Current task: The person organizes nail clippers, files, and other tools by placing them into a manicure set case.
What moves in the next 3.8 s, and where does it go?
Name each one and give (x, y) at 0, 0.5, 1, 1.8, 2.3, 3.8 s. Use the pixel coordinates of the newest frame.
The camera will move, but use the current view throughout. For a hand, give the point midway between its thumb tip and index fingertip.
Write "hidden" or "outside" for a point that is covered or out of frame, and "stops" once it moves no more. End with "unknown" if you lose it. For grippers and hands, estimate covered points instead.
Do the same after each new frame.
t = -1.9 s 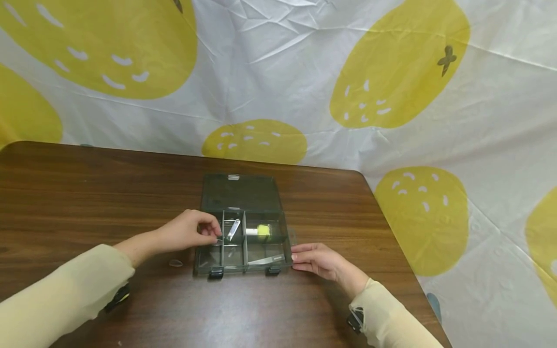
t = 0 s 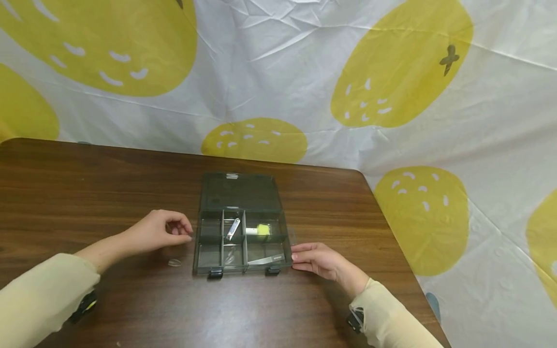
clear artificial nail tip: (175, 263) (175, 263) (175, 263) (177, 256) (184, 251) (228, 245)
left hand: (199, 234) (187, 246) (186, 255) (185, 250) (191, 245) (230, 240)

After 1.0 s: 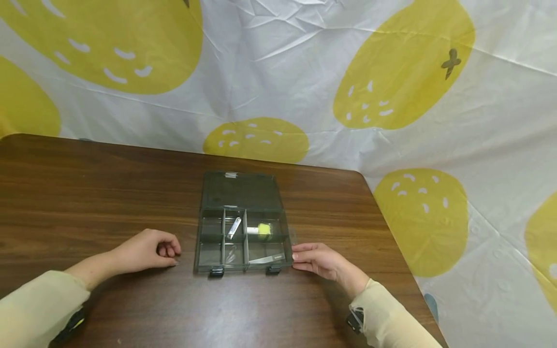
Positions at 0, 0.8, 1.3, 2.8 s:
clear artificial nail tip: (176, 261) (178, 255) (185, 249) (229, 244)
left hand: (187, 254) (187, 249) (193, 243) (232, 239)

